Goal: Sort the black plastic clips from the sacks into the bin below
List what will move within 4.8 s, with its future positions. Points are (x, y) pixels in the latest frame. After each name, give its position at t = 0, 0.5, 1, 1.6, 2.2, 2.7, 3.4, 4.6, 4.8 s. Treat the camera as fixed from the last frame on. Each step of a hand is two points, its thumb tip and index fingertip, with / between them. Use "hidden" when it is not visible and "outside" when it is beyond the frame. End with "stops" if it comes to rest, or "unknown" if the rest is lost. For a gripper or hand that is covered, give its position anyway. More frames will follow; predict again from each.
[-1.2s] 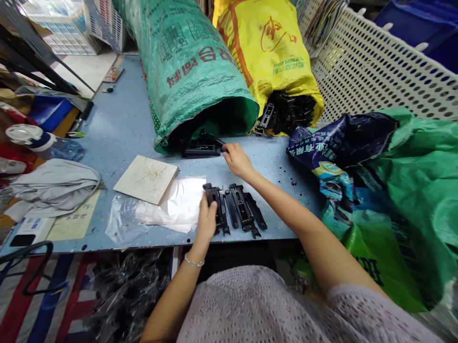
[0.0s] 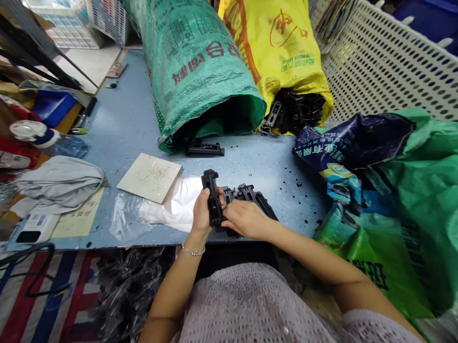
black plastic clip: (230, 198) (230, 198) (230, 198) (230, 198) (230, 198) (230, 198) (222, 207) (197, 194) (195, 221)
black plastic clip: (213, 199) (230, 208) (221, 234) (201, 187) (202, 216) (184, 218) hidden hidden hidden
black plastic clip: (248, 197) (262, 189) (265, 193) stops
left hand: (208, 189)/(221, 190) (224, 197)/(231, 201) (211, 210)/(221, 218) (191, 207)/(189, 208) (175, 214)/(182, 199) (194, 246)/(200, 224) (148, 284)/(141, 297) (180, 209)/(187, 208) (175, 210)/(179, 191)
right hand: (221, 223)/(225, 218) (262, 197)/(262, 181) (241, 232)/(230, 216) (210, 194)/(205, 197) (215, 215)/(212, 227) (194, 241)/(188, 229) (235, 189)/(219, 188) (202, 202)/(201, 203) (211, 219)/(208, 226)

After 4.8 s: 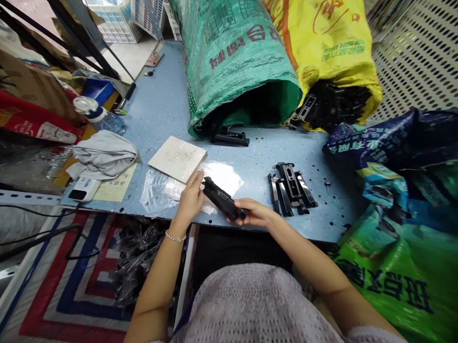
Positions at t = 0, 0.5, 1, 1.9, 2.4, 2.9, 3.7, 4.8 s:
black plastic clip: (222, 199) (171, 223) hidden hidden hidden hidden hidden hidden
black plastic clip: (278, 195) (278, 195) (279, 198) (231, 175) (233, 178) (222, 190) hidden hidden
black plastic clip: (291, 186) (291, 186) (291, 186) (291, 186) (291, 186) (291, 186) (285, 185) (223, 173)
small clear plastic bag: (209, 193) (172, 223) hidden hidden hidden hidden hidden hidden
left hand: (200, 190)/(205, 172) (184, 256)/(192, 245) unknown
right hand: (236, 201)/(230, 209) (232, 230)/(225, 213) (285, 210)/(290, 201) (230, 186)/(229, 185) (236, 192)/(232, 186) (227, 204)/(226, 197) (287, 174)/(272, 168) (231, 179)/(227, 181)

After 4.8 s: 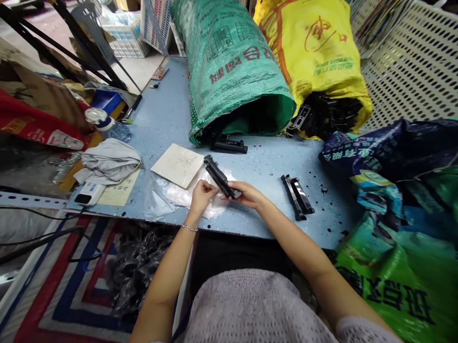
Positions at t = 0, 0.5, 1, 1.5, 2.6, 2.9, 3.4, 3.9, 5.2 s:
black plastic clip: (221, 178) (223, 203) (199, 205) hidden hidden hidden hidden hidden hidden
black plastic clip: (297, 196) (297, 196) (297, 196) (294, 193) (227, 176) (223, 197) hidden hidden hidden
black plastic clip: (229, 147) (229, 147) (229, 147) (229, 147) (229, 147) (229, 147) (229, 147) (229, 147) (237, 194)
small clear plastic bag: (215, 198) (209, 194) (196, 201) hidden hidden hidden hidden hidden hidden
left hand: (218, 189)/(208, 188) (204, 193)/(206, 174) (203, 238)/(211, 222) (147, 242)/(142, 246) (201, 190)/(210, 183) (211, 204)/(219, 184) (169, 260)/(172, 257) (163, 237)/(162, 236) (245, 181)/(241, 180)
right hand: (228, 184)/(225, 186) (231, 201)/(227, 206) (220, 228)/(211, 209) (296, 207)/(305, 204) (236, 187)/(231, 189) (233, 198)/(224, 197) (217, 230)/(211, 224) (230, 204)/(228, 201) (244, 174)/(243, 172)

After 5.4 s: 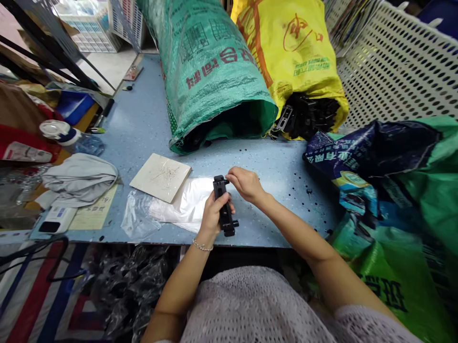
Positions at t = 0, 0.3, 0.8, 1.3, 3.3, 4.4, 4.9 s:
black plastic clip: (224, 206) (222, 198) (238, 181) (244, 192) (269, 204) stops
black plastic clip: hidden hidden hidden hidden (251, 178) (249, 206) (249, 206)
black plastic clip: hidden hidden hidden hidden hidden (232, 171) (224, 191)
left hand: (228, 194)/(226, 194) (227, 187)/(226, 184) (233, 184)/(243, 174) (254, 205)/(238, 183) (262, 230)/(265, 191) (231, 172)/(223, 161) (223, 184)/(218, 168)
right hand: (227, 182)/(229, 185) (234, 220)/(235, 224) (252, 185)/(253, 199) (249, 142)/(246, 142) (250, 160)/(254, 173) (244, 177)/(243, 184) (239, 178)/(237, 184)

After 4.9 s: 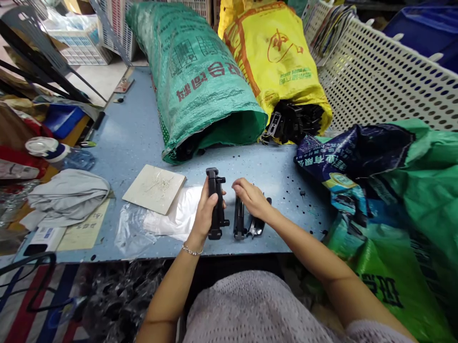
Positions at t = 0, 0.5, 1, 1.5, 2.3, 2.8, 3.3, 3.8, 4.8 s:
black plastic clip: (215, 203) (215, 204) (227, 201) (211, 195) (234, 217) stops
black plastic clip: hidden hidden hidden hidden (206, 186) (215, 214) (211, 220) (216, 218) (236, 226)
right hand: (232, 186)/(231, 191) (225, 204)/(229, 210) (237, 179)/(237, 184) (223, 195)/(229, 203) (220, 202)/(225, 198) (225, 188)/(226, 187) (225, 189)/(229, 206) (229, 232)/(234, 230) (227, 205)/(220, 204)

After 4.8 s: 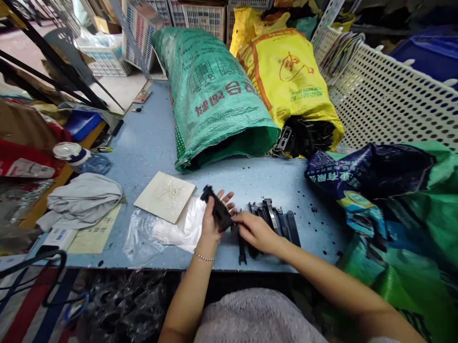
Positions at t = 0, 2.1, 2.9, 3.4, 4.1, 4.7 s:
black plastic clip: (245, 244) (245, 244) (245, 244) (245, 244) (245, 244) (242, 230)
black plastic clip: (217, 209) (244, 227) (216, 216) (221, 224) (189, 249) hidden
small clear plastic bag: hidden hidden (204, 235) (201, 231) (187, 245) hidden
left hand: (214, 198)/(225, 194) (233, 232)/(230, 220) (205, 231)/(195, 231) (190, 233)/(199, 224) (202, 297)/(209, 274) (172, 269)/(176, 269)
right hand: (240, 219)/(232, 217) (245, 250)/(242, 232) (222, 225)/(215, 227) (226, 238)/(219, 234) (208, 306)/(200, 279) (251, 233)/(249, 226)

